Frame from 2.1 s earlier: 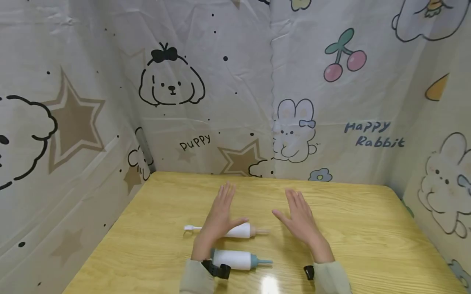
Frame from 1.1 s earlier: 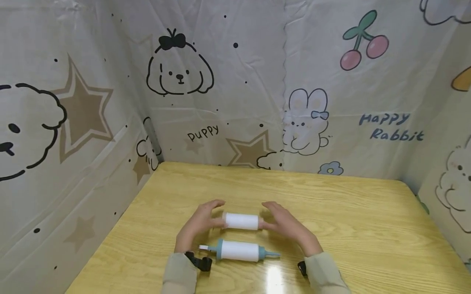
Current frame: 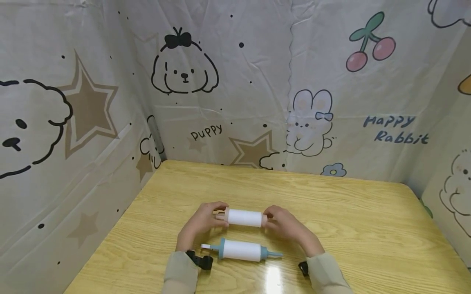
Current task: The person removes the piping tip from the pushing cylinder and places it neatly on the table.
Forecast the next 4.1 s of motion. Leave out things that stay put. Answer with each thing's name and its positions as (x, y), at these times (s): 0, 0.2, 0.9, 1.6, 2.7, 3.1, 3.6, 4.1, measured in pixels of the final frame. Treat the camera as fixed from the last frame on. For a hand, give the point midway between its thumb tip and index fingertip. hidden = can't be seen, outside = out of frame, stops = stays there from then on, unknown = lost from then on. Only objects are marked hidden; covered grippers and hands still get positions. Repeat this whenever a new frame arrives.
white piping cylinder with pink end: (244, 218) (245, 215) (256, 210) (278, 211) stops
pink screw ring: (264, 220) (265, 217) (278, 212) (300, 215) stops
pink piping tip: (271, 220) (273, 218) (287, 213) (310, 216) hidden hidden (313, 215) (311, 217)
left hand: (229, 213) (230, 210) (239, 205) (259, 206) stops
right hand: (262, 219) (263, 216) (275, 211) (296, 214) (303, 213) (302, 215) (299, 213) (296, 214)

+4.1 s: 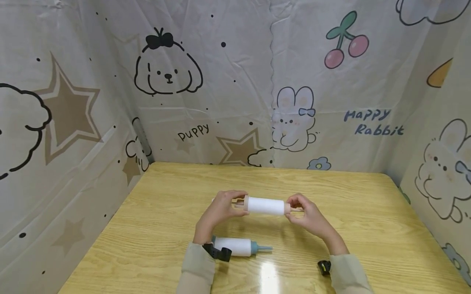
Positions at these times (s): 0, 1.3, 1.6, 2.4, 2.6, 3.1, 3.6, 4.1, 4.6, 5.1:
white piping cylinder with pink end: (266, 206) (265, 207) (264, 207) (264, 206) (263, 206) (262, 206) (263, 207) (261, 207) (257, 207) (254, 212)
left hand: (248, 202) (248, 202) (247, 202) (247, 202) (247, 202) (246, 202) (246, 202) (245, 202) (241, 202) (237, 206)

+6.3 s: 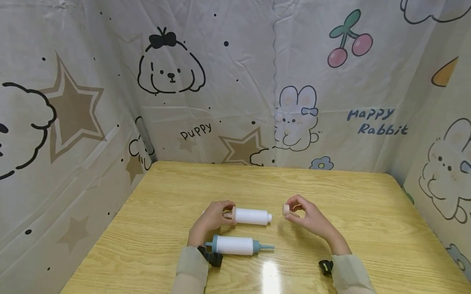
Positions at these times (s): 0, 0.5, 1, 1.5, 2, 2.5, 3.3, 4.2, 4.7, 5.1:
pink screw ring: (286, 210) (286, 210) (285, 210) (283, 211) (277, 214) (277, 215) (272, 213) stops
pink piping tip: (294, 214) (294, 214) (293, 214) hidden hidden hidden (280, 217) (278, 218) (277, 214) (267, 212)
left hand: (236, 212) (237, 211) (236, 204) (251, 204) (266, 211) (273, 214) (269, 212) stops
right hand: (283, 209) (283, 210) (283, 210) (280, 211) (275, 214) (275, 216) (282, 219) (277, 217) (271, 211) (272, 212)

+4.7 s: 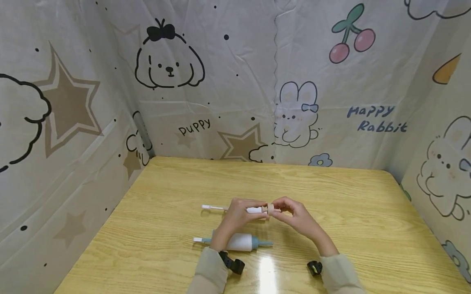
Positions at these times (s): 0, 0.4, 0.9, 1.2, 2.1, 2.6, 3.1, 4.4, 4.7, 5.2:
pink screw ring: (271, 209) (273, 210) (284, 209) (298, 210) (328, 215) (333, 215) (325, 215) (325, 224) stops
pink piping tip: (277, 211) (266, 209) (266, 207) (270, 207) (290, 209) (295, 210) (292, 209) (300, 218) (303, 223) (302, 225)
left hand: (266, 209) (265, 208) (263, 206) (268, 206) (287, 208) (291, 208) (290, 208) (301, 217) (303, 221) (296, 222)
right hand: (271, 208) (271, 209) (283, 207) (296, 208) (324, 213) (330, 214) (322, 213) (320, 221) stops

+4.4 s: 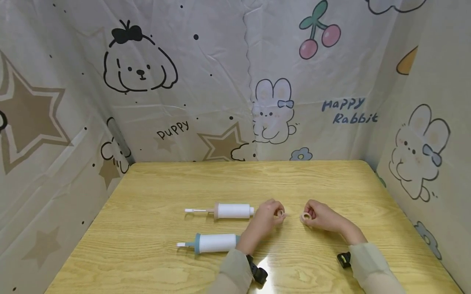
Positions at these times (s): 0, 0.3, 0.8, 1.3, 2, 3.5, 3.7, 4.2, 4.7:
left hand: (283, 213) (285, 216) (278, 218) (277, 217) (280, 213) (201, 234) (199, 238) (199, 241) (202, 229)
right hand: (302, 215) (302, 215) (302, 216) (302, 217) (304, 208) (238, 236) (237, 241) (236, 241) (242, 230)

